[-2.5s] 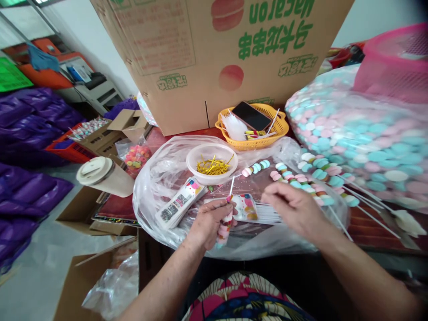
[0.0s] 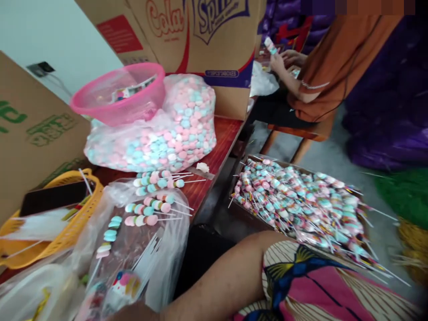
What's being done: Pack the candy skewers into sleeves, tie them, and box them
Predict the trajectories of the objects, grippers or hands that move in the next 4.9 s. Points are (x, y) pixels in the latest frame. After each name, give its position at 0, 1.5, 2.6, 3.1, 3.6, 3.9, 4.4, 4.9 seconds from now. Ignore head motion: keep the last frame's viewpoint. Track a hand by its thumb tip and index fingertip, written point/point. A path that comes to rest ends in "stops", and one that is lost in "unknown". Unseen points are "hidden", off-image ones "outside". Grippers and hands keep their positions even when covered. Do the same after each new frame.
pink and white candy skewer: (142, 220) (142, 220) (142, 220) (142, 220) (128, 240) (137, 271) (132, 281) (135, 292)
clear printed candy sleeve: (119, 294) (124, 312) outside (118, 313) outside outside outside outside

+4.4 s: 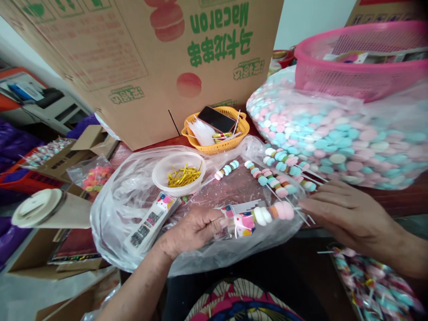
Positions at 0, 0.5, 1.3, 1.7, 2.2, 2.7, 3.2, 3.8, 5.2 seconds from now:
pink and white candy skewer: (265, 216) (260, 224) (271, 239) (278, 220) (281, 208) (271, 220) (269, 224) (254, 228) (244, 228)
left hand: (226, 220)/(217, 239) (230, 220)/(224, 236) (230, 219)/(221, 234) (223, 215)/(211, 233) (219, 215)/(211, 235) (223, 215)/(219, 223) (228, 217)/(232, 220) (256, 254)/(242, 238) (248, 250)/(240, 234)
right hand: (310, 211)/(295, 211) (305, 219)/(294, 221) (322, 228)/(308, 229) (333, 223)/(318, 223) (334, 217)/(323, 214) (323, 225)/(311, 226) (315, 226)/(303, 224) (299, 224)/(288, 227) (294, 226)/(282, 231)

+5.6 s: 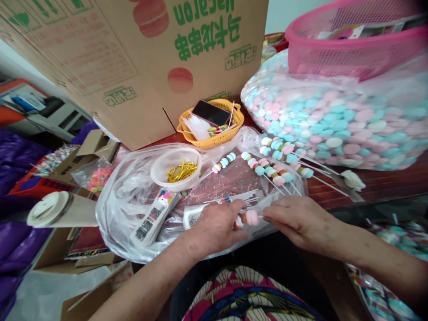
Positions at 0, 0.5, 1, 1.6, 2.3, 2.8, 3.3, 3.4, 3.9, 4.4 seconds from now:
pink and white candy skewer: (234, 219) (231, 226) (229, 221) (223, 215) (228, 224) (219, 230) (225, 232) (226, 234) (226, 226) (193, 245)
clear printed candy sleeve: (229, 221) (229, 227) (228, 221) (223, 215) (225, 224) (219, 230) (225, 232) (226, 234) (226, 226) (193, 245)
left hand: (249, 237)/(242, 211) (244, 235)/(241, 228) (237, 242)/(236, 227) (226, 219)/(223, 211) (240, 250)/(231, 235) (258, 251)/(243, 235) (238, 218)/(238, 230) (241, 218)/(240, 232) (228, 212)/(228, 216) (211, 224)/(208, 233)
right hand: (275, 218)/(270, 227) (263, 223)/(263, 232) (266, 213)/(260, 223) (266, 206)/(276, 216) (278, 209)/(283, 220) (250, 220)/(255, 230) (257, 208)/(260, 218) (250, 210)/(244, 214) (229, 217)/(232, 220) (212, 216)/(203, 211)

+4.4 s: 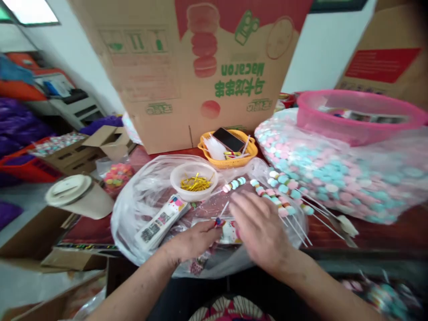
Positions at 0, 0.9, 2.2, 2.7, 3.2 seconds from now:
pink and white candy skewer: (205, 251) hidden (211, 237) (219, 251) (226, 243)
clear printed candy sleeve: (205, 251) hidden (211, 237) (219, 251) (226, 243)
gold twist tie: hidden hidden (212, 214) (224, 230) (226, 216)
right hand: (235, 223)/(225, 217) (199, 185)/(197, 185) (212, 220)/(220, 228) (222, 235)/(225, 245) (237, 221)/(233, 230)

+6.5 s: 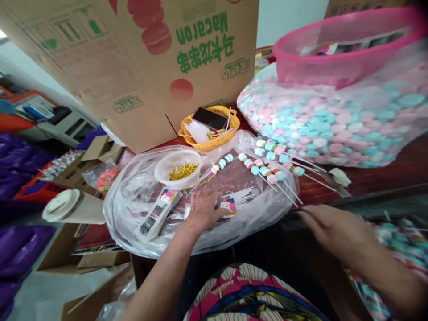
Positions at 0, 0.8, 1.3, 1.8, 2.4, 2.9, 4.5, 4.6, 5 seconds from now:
blue, pink and white candy skewer: (254, 168) (254, 168) (254, 168) (254, 168) (247, 166) (250, 189) (236, 205) (237, 209) (232, 210)
clear printed candy sleeve: (217, 207) (221, 200) (226, 202) (223, 201) (204, 193) (208, 198) (235, 205) (235, 209) (230, 210)
left hand: (223, 208)/(220, 200) (222, 198)/(221, 202) (229, 200)/(227, 208) (223, 200)/(220, 205) (195, 197)/(205, 194) (200, 197)/(206, 203) unknown
right hand: (289, 211)/(291, 216) (230, 192)/(230, 194) (232, 188)/(245, 201) (228, 188)/(241, 199) (263, 173)/(261, 176) (290, 191)/(275, 192) (260, 203)/(270, 211) (262, 201)/(268, 209) (251, 204)/(260, 211)

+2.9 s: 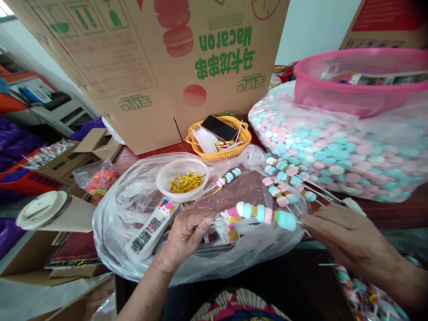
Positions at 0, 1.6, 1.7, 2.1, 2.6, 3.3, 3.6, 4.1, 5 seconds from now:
blue, pink and white candy skewer: (265, 215) (247, 229) (248, 235) (243, 236) (249, 252) (240, 232) (239, 232) (229, 237) (199, 261)
clear printed candy sleeve: (219, 220) (247, 231) (248, 236) (243, 237) (249, 255) (240, 235) (240, 235) (228, 240) (196, 263)
right hand: (316, 226)/(300, 226) (279, 234)/(286, 243) (282, 233)/(285, 241) (269, 235)/(277, 242) (280, 245)/(288, 255) (280, 224)/(274, 225) (256, 212)/(245, 204) unknown

